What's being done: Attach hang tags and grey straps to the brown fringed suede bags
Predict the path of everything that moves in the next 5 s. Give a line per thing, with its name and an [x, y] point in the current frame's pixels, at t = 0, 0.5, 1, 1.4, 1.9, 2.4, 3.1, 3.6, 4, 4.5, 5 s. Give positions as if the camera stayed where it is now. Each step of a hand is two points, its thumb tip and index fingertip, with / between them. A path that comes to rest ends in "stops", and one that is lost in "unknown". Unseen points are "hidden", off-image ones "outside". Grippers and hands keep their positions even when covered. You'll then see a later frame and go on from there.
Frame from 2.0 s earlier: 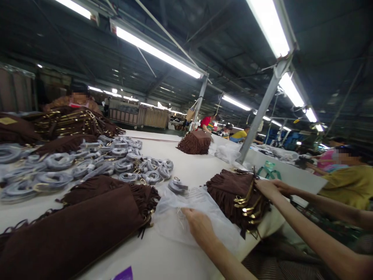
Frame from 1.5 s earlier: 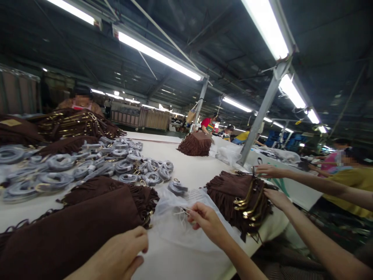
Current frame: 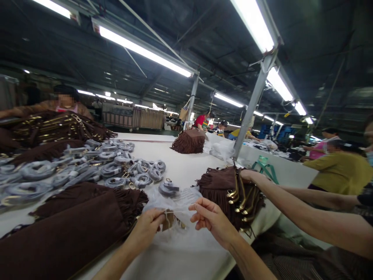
brown cardboard hang tag with string: [168, 221] [167, 233] [168, 238] [154, 242] [145, 249] outside outside hidden hidden hidden outside
left hand: [167, 218]/[170, 226] [165, 224]/[165, 224] [163, 229]/[165, 224] [154, 231]/[157, 222] [144, 241]/[151, 225] [77, 275]/[103, 244] outside unknown
right hand: [194, 206]/[194, 211] [172, 230]/[172, 227] [176, 227]/[179, 231] [171, 234]/[170, 229] [147, 246]/[153, 234] [166, 229]/[158, 232] outside unknown

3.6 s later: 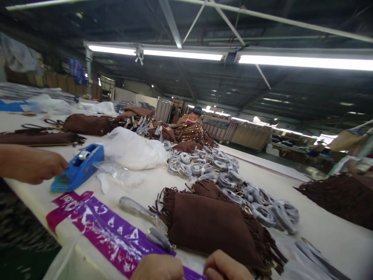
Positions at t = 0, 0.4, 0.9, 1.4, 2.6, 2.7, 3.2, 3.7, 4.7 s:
brown cardboard hang tag with string: hidden hidden hidden [215, 275] [196, 259] [196, 260] [195, 258] [195, 260] [190, 255]

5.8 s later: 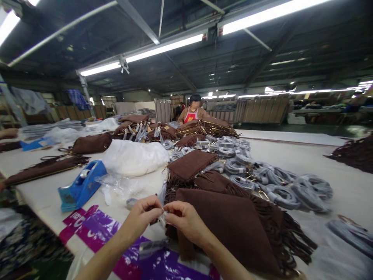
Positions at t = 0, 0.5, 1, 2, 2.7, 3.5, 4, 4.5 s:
brown cardboard hang tag with string: [186, 245] [187, 243] [186, 240] [172, 226] [168, 226] [162, 226] hidden hidden
brown fringed suede bag: [224, 227] [224, 227] [224, 227] [224, 227] [220, 224] [223, 174] [170, 144] [143, 129]
left hand: [163, 211]/[161, 216] [168, 218]/[169, 221] [165, 215]/[162, 218] [167, 221]/[173, 224] [166, 235]/[176, 227] [191, 159]/[198, 158] [210, 176]/[208, 180] [154, 142]/[155, 141]
right hand: [168, 217]/[165, 215] [169, 211]/[171, 216] [174, 210]/[172, 213] [170, 225]/[168, 224] [196, 188]/[193, 189] outside/[357, 155] unknown

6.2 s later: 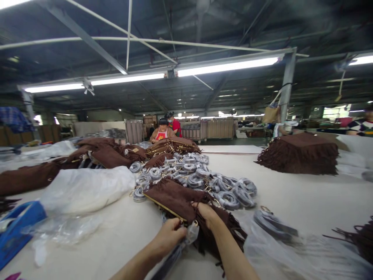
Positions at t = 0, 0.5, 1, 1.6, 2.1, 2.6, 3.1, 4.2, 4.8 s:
brown fringed suede bag: [186, 206] [182, 212] [170, 223] [172, 220] [167, 229] [165, 225] stops
thin plastic loop fastener: hidden hidden hidden hidden hidden hidden hidden [132, 228] [166, 236]
left hand: [184, 232]/[192, 231] [144, 220]/[142, 225] [105, 249]/[102, 256] [143, 238]/[149, 240] [85, 237]/[105, 220] [93, 233]/[105, 225] [95, 231]/[102, 227] [85, 230]/[101, 216] unknown
right hand: [190, 203]/[186, 203] [180, 204]/[178, 206] unknown

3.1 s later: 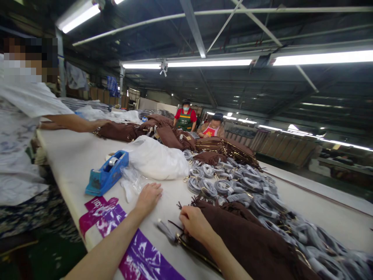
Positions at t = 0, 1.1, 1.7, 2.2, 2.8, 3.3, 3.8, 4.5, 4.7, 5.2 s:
brown fringed suede bag: [245, 241] [245, 241] [245, 241] [258, 252] [283, 263] [260, 247] [255, 239] [254, 241] [252, 240] [244, 236]
thin plastic loop fastener: hidden [214, 225] [271, 272] outside outside [286, 254] [290, 240] hidden hidden hidden
left hand: [160, 195]/[163, 194] [155, 191]/[167, 186] unknown
right hand: [183, 217]/[178, 224] [224, 253]/[230, 260] unknown

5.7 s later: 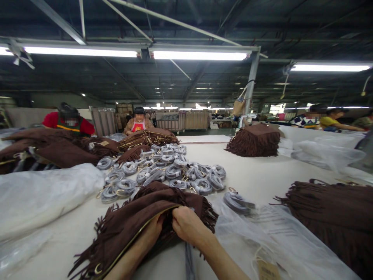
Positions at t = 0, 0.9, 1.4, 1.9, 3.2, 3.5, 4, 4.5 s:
brown fringed suede bag: [146, 218] [159, 207] hidden hidden [147, 222] [151, 215] [144, 224] [146, 225]
coiled grey strap with gold clasps: hidden hidden [150, 176] [133, 174] [155, 249] [150, 239] [144, 254] [141, 250]
left hand: [163, 213]/[167, 207] [162, 204]/[162, 211] [160, 170]/[159, 168] [138, 152]/[140, 158] [159, 217]/[167, 207] [159, 205]/[167, 204] [170, 213]/[176, 212] [177, 218]/[177, 226]
right hand: [176, 218]/[174, 221] [165, 214]/[166, 222] unknown

